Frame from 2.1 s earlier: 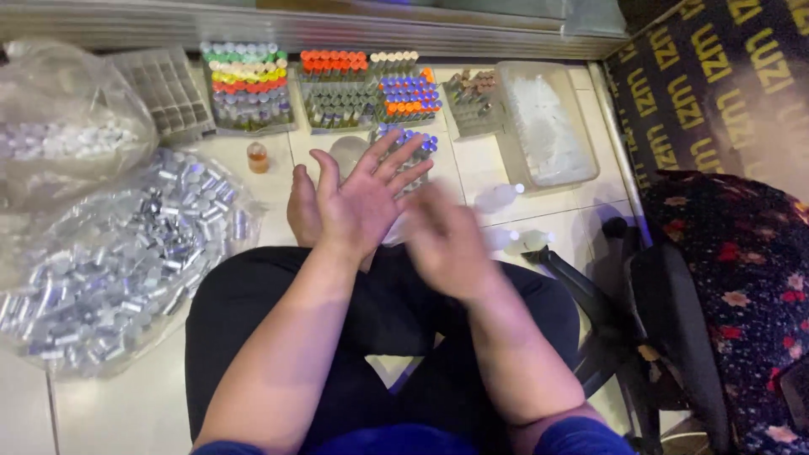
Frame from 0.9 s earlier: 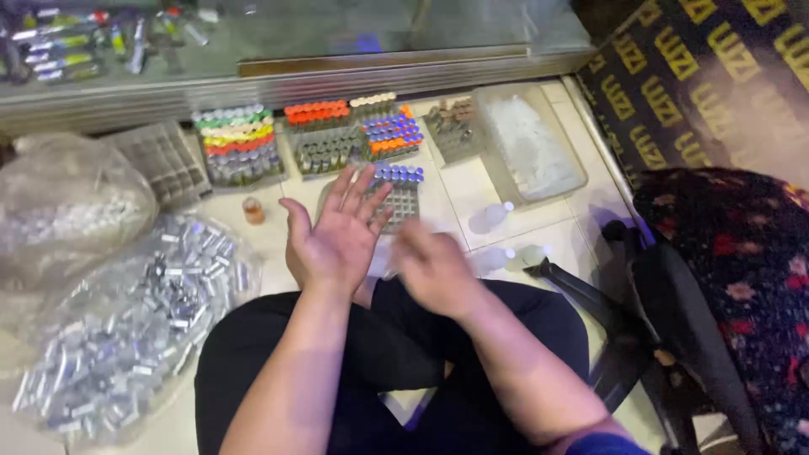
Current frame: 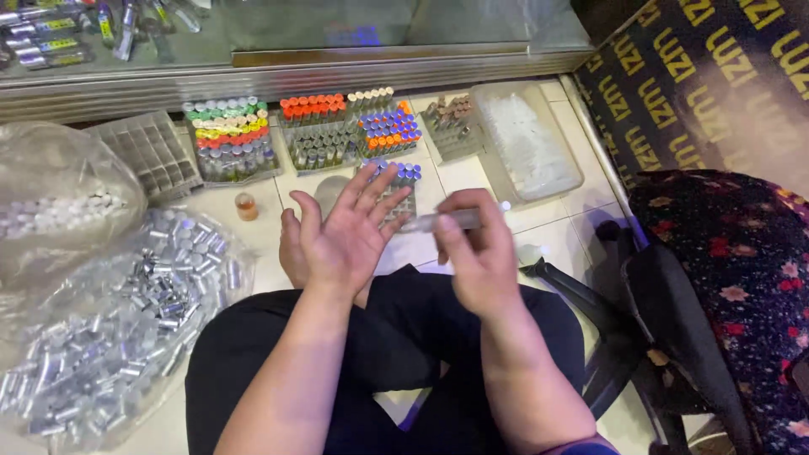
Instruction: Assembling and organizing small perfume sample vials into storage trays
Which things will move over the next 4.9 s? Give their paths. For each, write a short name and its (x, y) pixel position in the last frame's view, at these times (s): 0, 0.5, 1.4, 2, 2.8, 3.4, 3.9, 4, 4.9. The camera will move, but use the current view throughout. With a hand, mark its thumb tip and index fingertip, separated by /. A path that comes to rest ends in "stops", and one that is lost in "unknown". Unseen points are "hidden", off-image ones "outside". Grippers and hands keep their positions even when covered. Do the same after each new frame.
clear plastic syringe: (442, 221) (339, 221) (496, 228) (370, 270) (365, 285) (372, 267) (438, 241) (366, 277) (366, 276)
left hand: (287, 192)/(373, 162) (286, 193)/(369, 171) (267, 196)/(368, 159) (281, 202)/(380, 167) (289, 196)/(381, 166) (268, 198)/(365, 154) (270, 198)/(364, 153) (270, 198)/(364, 152) (282, 198)/(371, 165)
right hand: (444, 213)/(446, 203) (328, 231)/(339, 206) (492, 233)/(503, 198) (366, 235)/(376, 222) (389, 253)/(390, 236) (390, 247)/(382, 235) (433, 243)/(437, 240) (369, 258)/(380, 254) (360, 250)/(362, 240)

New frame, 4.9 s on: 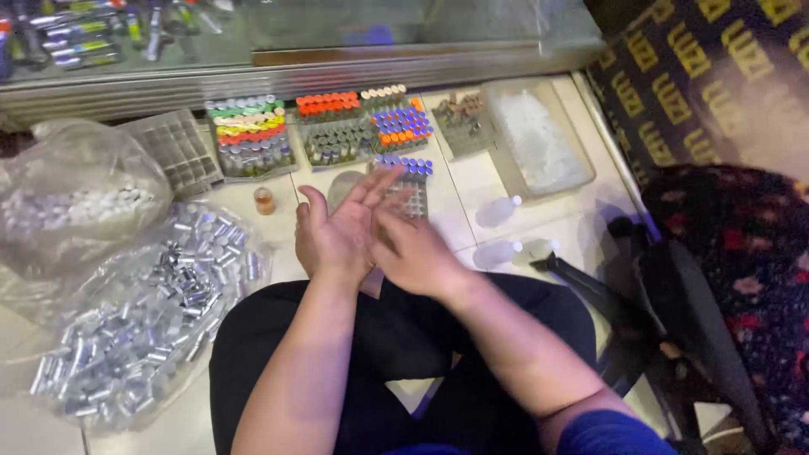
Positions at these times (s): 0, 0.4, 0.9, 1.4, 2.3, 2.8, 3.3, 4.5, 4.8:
clear plastic syringe: (379, 263) (439, 226) (545, 209) (373, 189) (516, 366) (469, 335) (352, 350) (380, 349) (349, 373)
left hand: (300, 188)/(384, 157) (299, 182)/(370, 153) (315, 187)/(371, 189) (229, 169)/(276, 163) (286, 197)/(326, 192) (296, 198)/(334, 196) (303, 191)/(341, 192) (304, 183)/(338, 188) (304, 184)/(338, 190)
right hand: (374, 238)/(375, 229) (434, 216)/(435, 215) (523, 203)/(534, 205) (376, 179)/(380, 180) (372, 369)/(379, 373) (453, 312)/(452, 301) (362, 318)/(360, 320) (446, 315)/(447, 319) (362, 352)/(369, 353)

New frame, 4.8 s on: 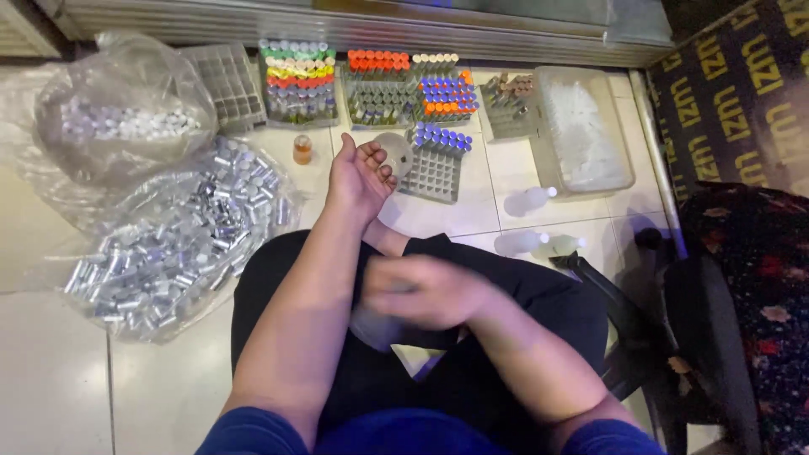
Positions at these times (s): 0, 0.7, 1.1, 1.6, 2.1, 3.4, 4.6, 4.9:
clear plastic syringe: (377, 316) (398, 268) (502, 289) (384, 392) (390, 236) (488, 243) (572, 174) (628, 150)
left hand: (343, 136)/(375, 147) (346, 135)/(379, 144) (342, 138)/(374, 148) (340, 134)/(374, 144) (341, 139)/(375, 148) (358, 123)/(442, 158) (345, 116)/(372, 137) (352, 109)/(377, 135)
right hand: (393, 298)/(397, 302) (399, 250)/(396, 244) (459, 273)/(463, 268) (383, 383)/(386, 376) (396, 238)/(401, 234) (503, 236)/(490, 238) (565, 173)/(577, 166) (611, 149)/(621, 145)

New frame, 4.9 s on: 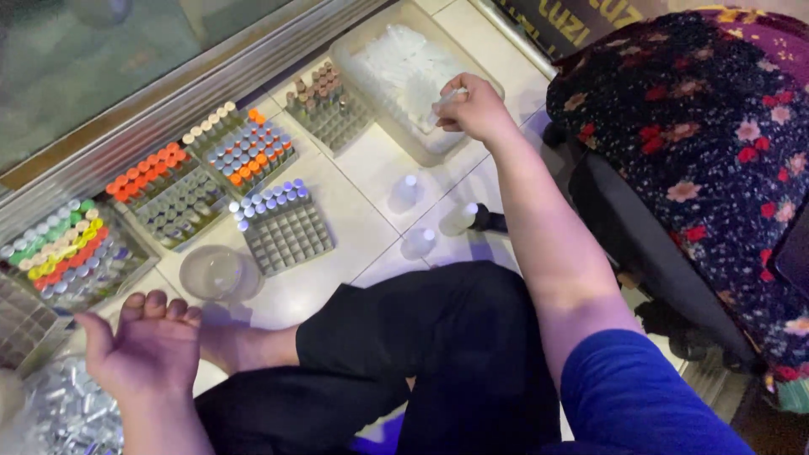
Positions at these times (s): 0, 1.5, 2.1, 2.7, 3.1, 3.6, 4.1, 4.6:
clear plastic syringe: (451, 100) (426, 97) hidden hidden hidden hidden hidden hidden
small clear glass vial: hidden hidden hidden (243, 233) (243, 277) (271, 288) (276, 281) (274, 280)
silver vial cap: hidden hidden hidden (240, 227) (256, 259) (271, 266) (277, 259) (266, 267)
left hand: (78, 314)/(139, 309) (117, 295)/(154, 287) (148, 282)/(167, 285) (142, 282)/(163, 284) (255, 285)/(233, 256) (276, 279)/(290, 288) (269, 282)/(288, 288) (267, 283)/(288, 289)
right hand: (434, 110)/(442, 98) (429, 98)/(425, 88) (308, 232)/(269, 217) (249, 233)/(237, 228) (250, 267)/(246, 250) (280, 271)/(239, 274) (269, 286)/(232, 253) (265, 277)/(228, 254)

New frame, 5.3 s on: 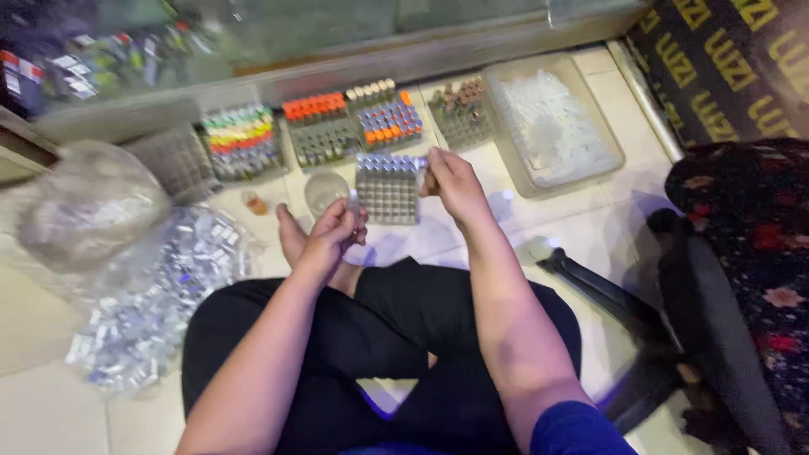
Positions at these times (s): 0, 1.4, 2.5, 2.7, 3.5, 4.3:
small clear glass vial: (353, 209) (74, 351) (283, 273) (338, 248) (358, 240) (358, 246)
silver vial cap: (426, 162) (190, 269) hidden hidden hidden hidden
small white roller plug: (354, 195) (66, 336) (275, 264) (339, 235) hidden hidden
left hand: (351, 213)/(358, 213) (84, 352)/(85, 335) (282, 275)/(292, 264) (338, 251)/(344, 233) (366, 247)/(375, 242) (362, 250)/(365, 250)
right hand: (432, 154)/(418, 166) (182, 269)/(185, 262) (240, 283)/(278, 276) (310, 247)/(349, 247) (342, 220)/(372, 238) (347, 222)/(360, 248)

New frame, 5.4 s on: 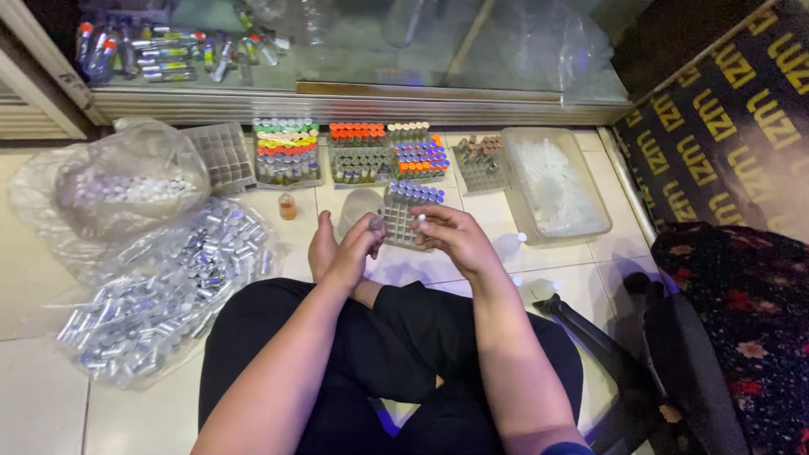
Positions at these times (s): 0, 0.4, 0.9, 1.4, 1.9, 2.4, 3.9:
small clear glass vial: (377, 227) (358, 216) (310, 203) (255, 192) (230, 188) (290, 197) (381, 207)
small white roller plug: (421, 219) (403, 217) (356, 194) hidden hidden hidden hidden
left hand: (369, 238)/(364, 232) (360, 220)/(362, 222) (316, 209)/(322, 209) (258, 188)/(265, 183) (236, 189)/(233, 181) (294, 203)/(285, 190) (349, 225)/(350, 213)
right hand: (419, 226)/(413, 212) (402, 221)/(397, 211) (357, 196)/(352, 205) (267, 183)/(264, 183) (179, 101)/(205, 133) (295, 214)/(293, 182) (382, 208)/(375, 197)

